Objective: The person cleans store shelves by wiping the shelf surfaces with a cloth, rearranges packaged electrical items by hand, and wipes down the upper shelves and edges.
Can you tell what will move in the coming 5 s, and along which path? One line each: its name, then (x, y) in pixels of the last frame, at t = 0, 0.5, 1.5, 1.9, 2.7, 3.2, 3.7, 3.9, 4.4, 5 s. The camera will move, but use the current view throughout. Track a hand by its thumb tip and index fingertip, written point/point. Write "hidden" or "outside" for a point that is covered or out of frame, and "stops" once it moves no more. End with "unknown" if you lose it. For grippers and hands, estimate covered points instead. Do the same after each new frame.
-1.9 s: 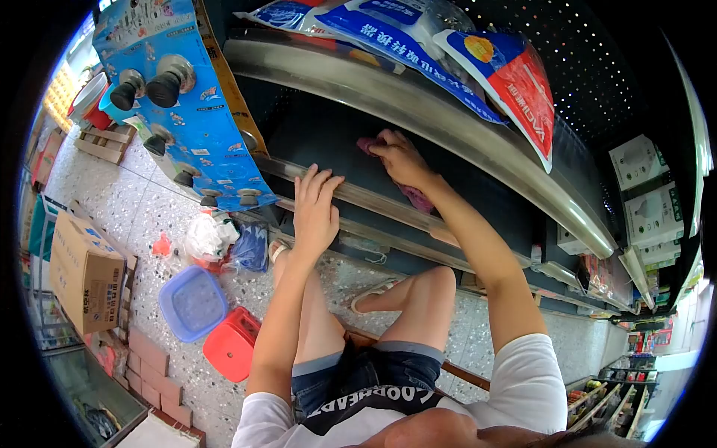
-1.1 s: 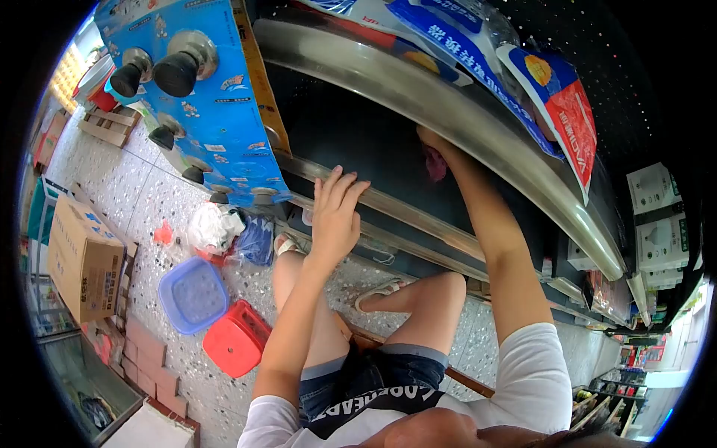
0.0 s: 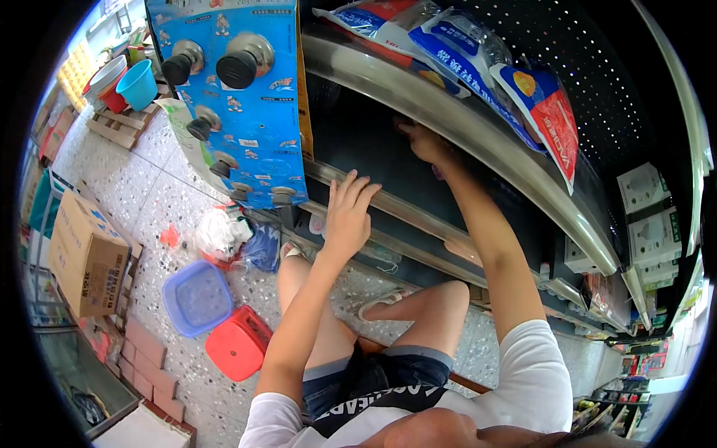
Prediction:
pink-purple cleaning cloth: (426, 153) (413, 166) (465, 219) (510, 248) (468, 266) (450, 280) (435, 276) (441, 274) (430, 282) (432, 289)
right hand: (411, 131)/(401, 121) (401, 170)/(384, 164) (460, 225)/(449, 227) (513, 249)/(503, 247) (495, 258)/(481, 241) (501, 255)/(495, 235) (475, 274)/(477, 244) (478, 267)/(482, 253) (442, 299)/(445, 283) (450, 279)/(456, 272)

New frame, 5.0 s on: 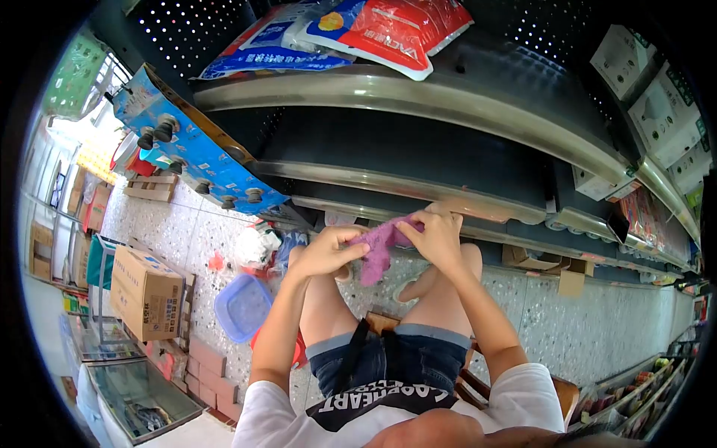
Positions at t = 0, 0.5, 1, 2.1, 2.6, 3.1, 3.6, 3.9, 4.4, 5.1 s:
pink-purple cleaning cloth: (379, 243) (368, 256) (381, 244) (346, 161) (320, 163) (284, 160) (276, 141) (271, 129) (314, 154) (328, 128)
left hand: (367, 247)/(368, 246) (360, 248)/(364, 237) (379, 239)/(373, 220) (291, 157)/(300, 177) stops
right hand: (402, 230)/(412, 223) (378, 256)/(372, 250) (383, 240)/(379, 235) (352, 165)/(339, 159) (324, 164)/(313, 161) (286, 160)/(278, 158) (268, 154)/(266, 154) (274, 132)/(265, 131) (313, 156)/(304, 151) (325, 125)/(321, 122)

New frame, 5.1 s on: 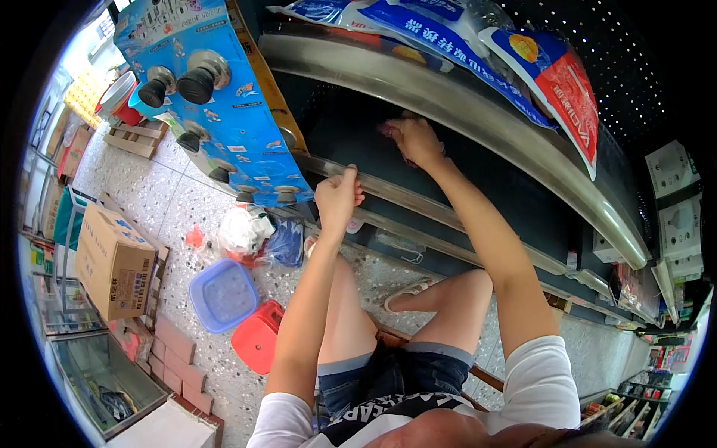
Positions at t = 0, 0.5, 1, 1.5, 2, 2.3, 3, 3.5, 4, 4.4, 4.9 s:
pink-purple cleaning cloth: (394, 133) (396, 129) (376, 170) (378, 143) (384, 118) (386, 127) (375, 164) (366, 140) (375, 117) (379, 126) (373, 164)
left hand: (351, 165)/(356, 185) (351, 164)/(357, 187) (353, 165)/(357, 185) (352, 164)/(356, 186) (352, 164)/(357, 187) (354, 163)/(357, 185) (381, 205)/(376, 175) stops
right hand: (392, 129)/(386, 122) (392, 129)/(386, 123) (379, 172)/(369, 166) (376, 143)/(368, 135) (380, 115)/(375, 109) (381, 126)/(375, 120) (377, 167)/(367, 160) (365, 142)/(359, 135) (370, 110)/(363, 106) (374, 127)/(371, 123) (378, 170)/(366, 162)

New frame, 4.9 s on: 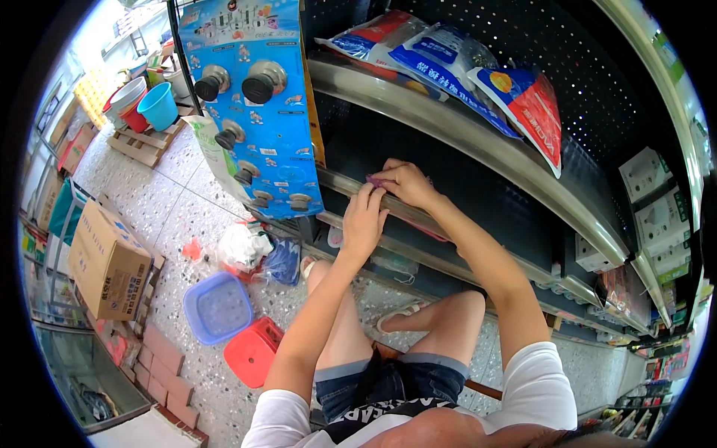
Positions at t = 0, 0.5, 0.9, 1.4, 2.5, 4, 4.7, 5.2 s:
pink-purple cleaning cloth: (378, 180) (365, 172) (368, 149) (370, 137) (360, 175) (369, 154) (357, 175) (355, 161)
right hand: (381, 185)/(371, 178) (367, 176)/(360, 168) (363, 147)/(358, 144) (364, 135)/(359, 134) (362, 177)/(354, 171) (370, 156)/(362, 152) (362, 178)/(353, 172) (342, 157)/(341, 156)

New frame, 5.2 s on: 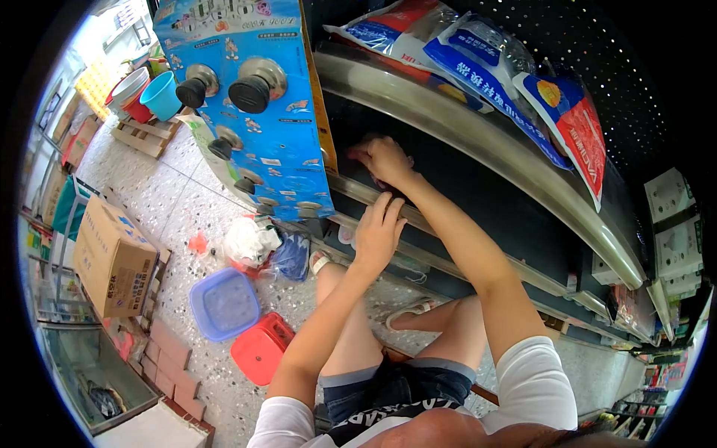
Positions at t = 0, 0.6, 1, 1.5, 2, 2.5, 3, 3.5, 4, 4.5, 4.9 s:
pink-purple cleaning cloth: (370, 162) (393, 140) (388, 147) (377, 161) (385, 186) (446, 215) (493, 217) (540, 227) (505, 221) (451, 194) (426, 179)
right hand: (356, 157)/(354, 156) (360, 111)/(362, 107) (354, 137)/(353, 134) (343, 169)/(334, 165) (380, 188)/(367, 184) (434, 216)/(423, 210) (496, 203)/(485, 193) (541, 192)/(545, 183) (499, 234)/(504, 207) (452, 197)/(448, 177) (427, 193)/(422, 177)

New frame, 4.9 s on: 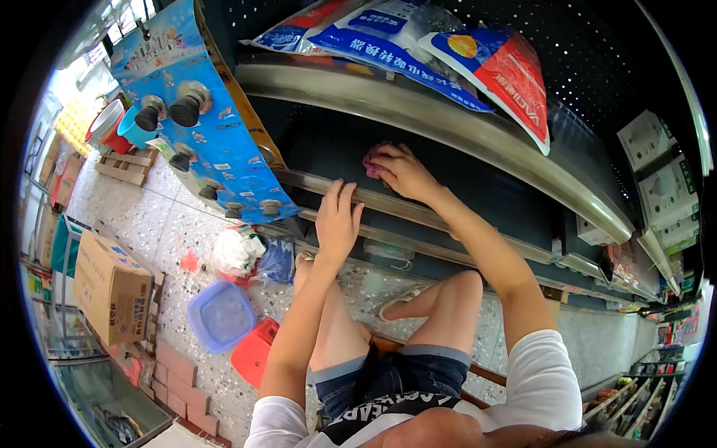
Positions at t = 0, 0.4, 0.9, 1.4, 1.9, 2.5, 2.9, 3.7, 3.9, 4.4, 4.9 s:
pink-purple cleaning cloth: (378, 161) (373, 136) (372, 138) (370, 140) (369, 143) (361, 161) (364, 132) (365, 135) (366, 136) (367, 137) (364, 179)
right hand: (380, 174)/(373, 160) (377, 135)/(373, 125) (394, 96)/(397, 88) (381, 93)/(383, 87) (369, 144)/(364, 139) (366, 164)/(356, 155) (365, 134)/(360, 125) (378, 86)/(382, 79) (373, 87)/(378, 79) (369, 141)/(363, 136) (367, 186)/(356, 182)

